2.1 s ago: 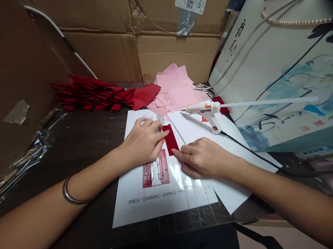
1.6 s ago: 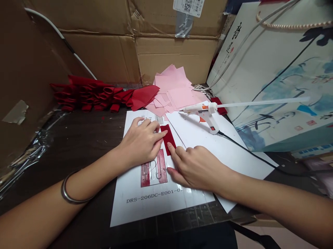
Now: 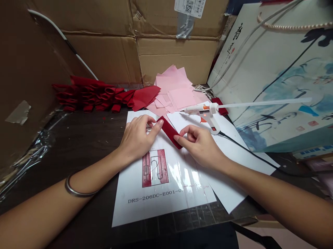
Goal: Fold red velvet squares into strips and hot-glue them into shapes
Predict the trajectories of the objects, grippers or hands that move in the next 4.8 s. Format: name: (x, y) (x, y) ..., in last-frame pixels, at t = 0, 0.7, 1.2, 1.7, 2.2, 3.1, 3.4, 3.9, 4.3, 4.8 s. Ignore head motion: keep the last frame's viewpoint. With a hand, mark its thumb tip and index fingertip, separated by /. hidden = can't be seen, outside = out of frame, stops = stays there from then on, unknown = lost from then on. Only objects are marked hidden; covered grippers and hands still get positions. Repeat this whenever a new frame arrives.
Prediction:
red velvet strip: (170, 132) (167, 146) (168, 146) (169, 140) (170, 141) (172, 136) (174, 130) (174, 130) (171, 133) (171, 134)
left hand: (162, 123)/(157, 126) (175, 140)/(175, 143) (176, 142)/(176, 143) (174, 139)/(175, 140) (175, 140)/(175, 142) (174, 135)/(172, 133) (172, 128)/(169, 126) (170, 128)/(169, 125) (169, 130)/(168, 129) (169, 128)/(168, 129)
right hand: (175, 136)/(180, 141) (177, 137)/(179, 139) (179, 136)/(177, 139) (179, 137)/(176, 138) (179, 137)/(175, 138) (181, 134)/(182, 137) (185, 128)/(191, 134) (185, 128)/(186, 131) (183, 133)/(180, 134) (181, 134)/(179, 135)

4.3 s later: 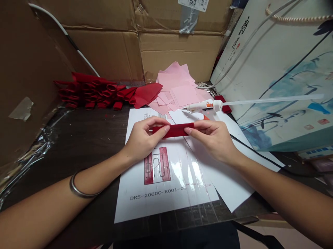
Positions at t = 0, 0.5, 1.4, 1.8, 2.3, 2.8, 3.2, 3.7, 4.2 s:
red velvet strip: (174, 131) (174, 132) (174, 134) (173, 135) (172, 135) (172, 136) (171, 146) stops
left hand: (171, 127)/(170, 126) (171, 125)/(170, 127) (156, 125)/(158, 130) (159, 123)/(160, 130) (165, 118)/(166, 124) (167, 121)/(165, 126) (171, 125)/(169, 130) stops
right hand: (186, 130)/(183, 132) (184, 132)/(182, 133) (184, 133)/(183, 135) (184, 134)/(182, 136) (183, 135)/(182, 138) (184, 135)/(182, 137) (183, 145)/(174, 139) (182, 145)/(174, 141) (183, 143)/(178, 141)

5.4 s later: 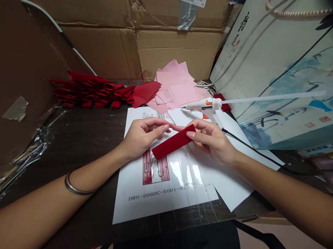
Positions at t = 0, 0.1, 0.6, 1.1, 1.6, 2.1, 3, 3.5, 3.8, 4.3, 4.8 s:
red velvet strip: (174, 142) (174, 143) (175, 140) (178, 126) (176, 125) (176, 124) (175, 125) (174, 124) (171, 129) (162, 132) (161, 131)
left hand: (171, 127)/(173, 127) (170, 126)/(173, 125) (168, 124)/(170, 128) (167, 119)/(170, 127) (170, 123)/(172, 123) (170, 125)/(165, 124) (169, 122)/(167, 123) (172, 130)/(169, 111) (167, 134)/(175, 123) (157, 136)/(166, 124) (161, 136)/(171, 130)
right hand: (187, 133)/(190, 137) (187, 133)/(190, 137) (188, 130)/(191, 135) (189, 123)/(190, 125) (188, 124)/(192, 131) (189, 123)/(188, 127) (187, 125)/(186, 129) (186, 127)/(183, 129) (181, 131)/(182, 130) (208, 114)/(225, 121) (209, 110)/(208, 120)

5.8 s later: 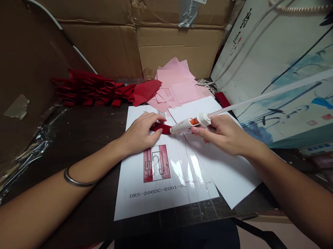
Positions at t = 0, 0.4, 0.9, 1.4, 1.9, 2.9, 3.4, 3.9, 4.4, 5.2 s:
white hot glue gun: (195, 124) (193, 123) (190, 122) (188, 123) (194, 122) (200, 118) (196, 119) (201, 118) (207, 106) (207, 106)
right hand: (192, 129)/(206, 138) (190, 130)/(199, 134) (186, 130)/(193, 132) (185, 130)/(194, 136) (191, 128)/(201, 135) (195, 123)/(206, 132) (190, 124)/(198, 132) (193, 123)/(205, 136) (200, 109)/(202, 116) (186, 137)/(186, 127)

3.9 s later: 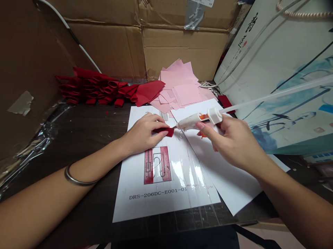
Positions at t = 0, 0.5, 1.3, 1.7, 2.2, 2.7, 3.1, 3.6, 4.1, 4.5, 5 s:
red velvet strip: (165, 131) (165, 130) (168, 125) (182, 143) (185, 140) (184, 140) (187, 142) stops
white hot glue gun: (206, 120) (211, 108) stops
left hand: (168, 132)/(172, 130) (165, 131)/(171, 128) (164, 128)/(175, 128) (170, 141)/(188, 137) (175, 143)/(187, 138) (175, 145)/(187, 142) (177, 146)/(189, 145) (179, 145)/(190, 144) (182, 145)/(191, 144) (183, 145)/(191, 144) (178, 144)/(189, 143)
right hand: (197, 125)/(208, 139) (203, 111)/(205, 118) (189, 139)/(190, 129) (189, 147)/(183, 144) (196, 144)/(189, 143) (196, 144)/(190, 145) (198, 145)/(192, 148) (197, 143)/(190, 147) (197, 142)/(191, 144) (195, 143)/(190, 147) (195, 143)/(190, 146)

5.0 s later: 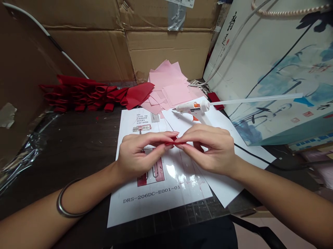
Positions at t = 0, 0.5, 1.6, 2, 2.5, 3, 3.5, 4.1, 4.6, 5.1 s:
red velvet strip: (175, 141) (174, 139) (174, 130) (175, 129) (177, 135) (172, 131) (174, 132) (178, 131) (175, 129) (174, 133)
left hand: (167, 145)/(176, 143) (168, 146)/(175, 141) (166, 140)/(171, 140) (166, 141)/(171, 143) (170, 158)/(172, 155) (173, 159)/(178, 163) (175, 162)/(177, 164) (170, 158)/(172, 160) (169, 154)/(172, 157) (171, 156)/(177, 153)
right hand: (181, 143)/(176, 146) (182, 141)/(176, 144) (185, 140)/(181, 144) (186, 142)/(182, 146) (188, 152)/(186, 157) (182, 156)/(182, 157) (185, 156)/(184, 163) (185, 158)/(185, 166) (187, 151)/(183, 162) (184, 152)/(180, 156)

